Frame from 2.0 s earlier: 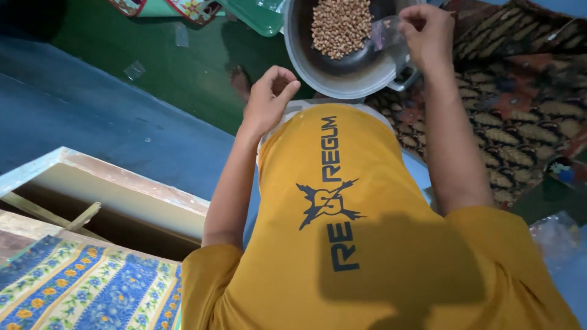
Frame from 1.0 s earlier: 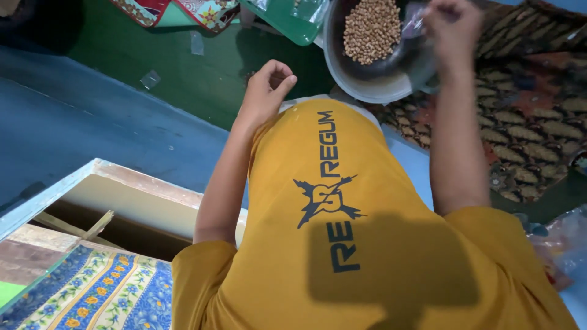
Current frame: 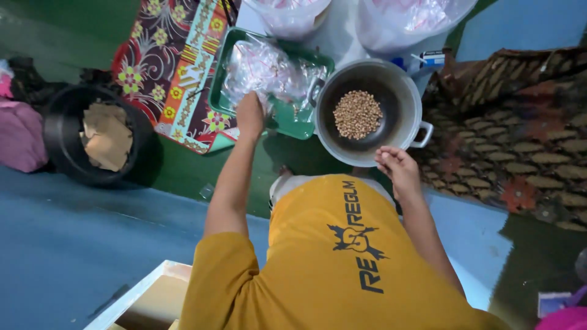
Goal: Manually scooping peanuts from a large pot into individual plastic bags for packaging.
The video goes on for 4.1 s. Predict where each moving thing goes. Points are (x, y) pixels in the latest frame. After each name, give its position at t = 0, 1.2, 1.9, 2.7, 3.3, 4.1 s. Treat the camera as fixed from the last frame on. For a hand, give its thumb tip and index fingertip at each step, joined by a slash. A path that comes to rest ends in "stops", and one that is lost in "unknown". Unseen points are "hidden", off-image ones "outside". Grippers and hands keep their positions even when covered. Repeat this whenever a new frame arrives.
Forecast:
small clear zip bag: (263, 101) (325, 159) (330, 164) (341, 158) (359, 97) (391, 64)
left hand: (260, 104)/(257, 101) (329, 167)/(327, 160) (328, 167)/(328, 170) (332, 163)/(329, 165) (313, 171)/(311, 170) (300, 166)/(299, 166)
right hand: (383, 155)/(383, 148) (336, 168)/(338, 160) (334, 163)/(334, 160) (358, 146)/(353, 141) (372, 93)/(368, 88) (407, 55)/(409, 49)

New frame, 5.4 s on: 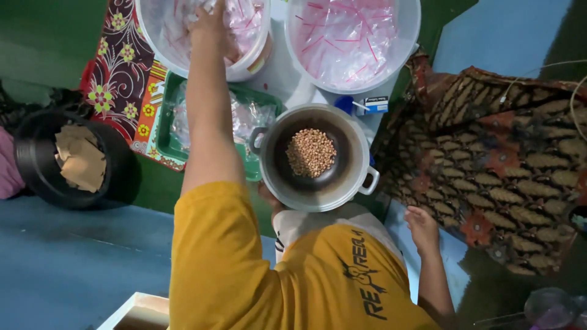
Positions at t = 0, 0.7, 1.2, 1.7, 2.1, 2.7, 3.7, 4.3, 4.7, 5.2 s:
bunch of small clear plastic bags: (204, 20) (200, 84) (198, 128) (216, 131) (204, 153) (204, 153) hidden hidden hidden hidden
small clear zip bag: hidden hidden hidden hidden hidden (242, 213) (264, 247) (282, 241) (310, 239) (318, 236)
right hand: (409, 214)/(408, 209) (398, 229)/(397, 227) (384, 219)/(382, 218) (375, 229)/(374, 227) (367, 224)/(369, 219) (272, 232)/(274, 197) (266, 252)/(264, 246) (294, 246)/(296, 236) (310, 243)/(313, 233) (325, 239)/(324, 234)

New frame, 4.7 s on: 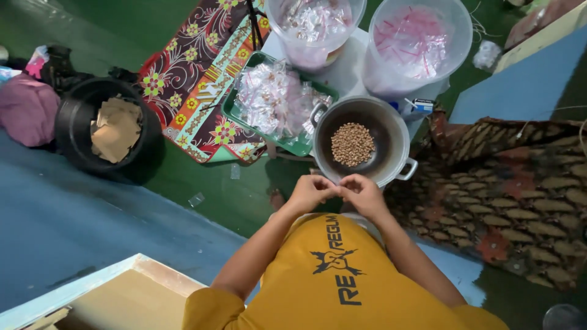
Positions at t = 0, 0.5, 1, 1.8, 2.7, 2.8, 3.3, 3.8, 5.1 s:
small clear zip bag: (337, 187) (347, 183) (342, 182) (368, 136) hidden hidden hidden hidden hidden
small clear zip bag: hidden hidden hidden hidden hidden hidden (278, 130) (304, 166) (321, 157)
left hand: (337, 192)/(334, 189) (348, 188)/(347, 192) (332, 181)/(332, 186) (317, 167)/(314, 167) (275, 153)/(273, 137) (273, 146)/(270, 130) (274, 129)/(269, 120) (301, 171)/(304, 161) (327, 167)/(326, 161)
right hand: (337, 191)/(340, 183) (352, 187)/(351, 184) (349, 183)/(349, 181) (386, 141)/(386, 137) (430, 78)/(417, 75) (413, 88)/(408, 75) (331, 151)/(331, 135) (307, 166)/(305, 158) (337, 169)/(342, 163)

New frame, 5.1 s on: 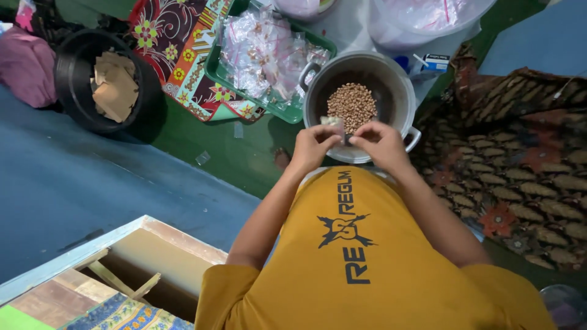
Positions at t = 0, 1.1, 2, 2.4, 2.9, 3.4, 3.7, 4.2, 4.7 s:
small clear zip bag: (334, 128) (328, 136) (363, 92) hidden hidden hidden hidden hidden hidden
small clear zip bag: hidden hidden hidden hidden hidden (271, 77) (302, 115) (311, 129) (321, 122)
left hand: (340, 139)/(339, 132) (319, 137)/(320, 132) (301, 135)/(298, 131) (282, 135)/(280, 132) (271, 81)/(262, 80) (267, 70)/(264, 69) (305, 129)/(298, 107) (307, 138)/(302, 129) (326, 136)/(324, 133)
right hand: (350, 142)/(356, 136) (338, 137)/(352, 114) (374, 88)/(378, 83) (424, 43)/(427, 43) (382, 113)/(381, 105) (359, 143)/(359, 136) (311, 133)/(319, 109) (320, 134)/(320, 122) (331, 138)/(335, 127)

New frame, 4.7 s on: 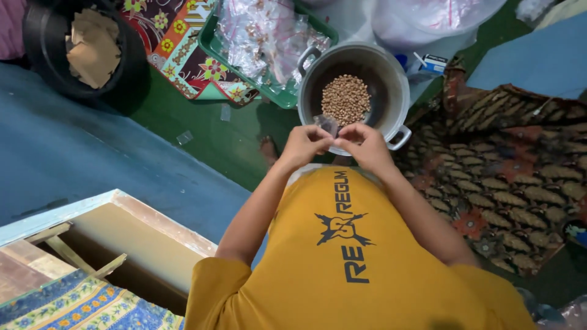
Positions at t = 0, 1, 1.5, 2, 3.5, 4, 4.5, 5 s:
small clear zip bag: (327, 126) (319, 126) (328, 132) (336, 125) (376, 98) (449, 32) hidden hidden
left hand: (331, 142)/(329, 138) (315, 134)/(314, 137) (310, 133)/(309, 135) (317, 127)/(317, 129) (308, 131)/(307, 133) (288, 122)/(288, 124) (264, 75)/(256, 63) (261, 62)/(257, 63)
right hand: (336, 144)/(341, 134) (326, 136)/(332, 123) (352, 132)/(351, 121) (362, 120)/(361, 115) (390, 100)/(388, 95) (467, 32)/(470, 21) (427, 102)/(428, 95) (425, 152)/(426, 149)

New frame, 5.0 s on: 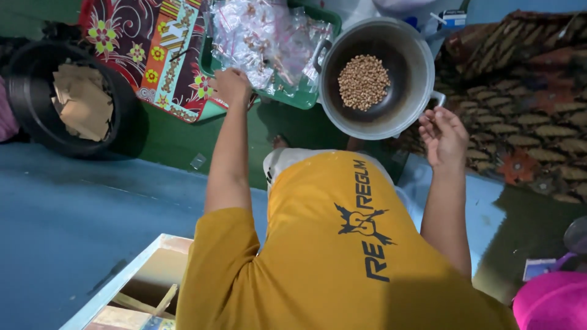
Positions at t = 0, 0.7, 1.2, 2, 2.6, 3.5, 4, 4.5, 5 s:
small clear zip bag: hidden (324, 117) (347, 125) (365, 118) (338, 118) (367, 88) (377, 72) (388, 49) hidden
left hand: (243, 74)/(240, 76) (313, 117)/(307, 98) (336, 133)/(332, 130) (376, 139)/(370, 135) (335, 127)/(332, 130) (323, 124)/(319, 128) (310, 130)/(309, 134) (291, 128)/(289, 131) (281, 105)/(275, 102)
right hand: (440, 113)/(440, 109) (344, 134)/(350, 96) (364, 130)/(363, 119) (380, 128)/(376, 122) (345, 127)/(355, 104) (375, 88)/(373, 84) (387, 67)/(391, 61) (409, 40)/(407, 36) (440, 15)/outside

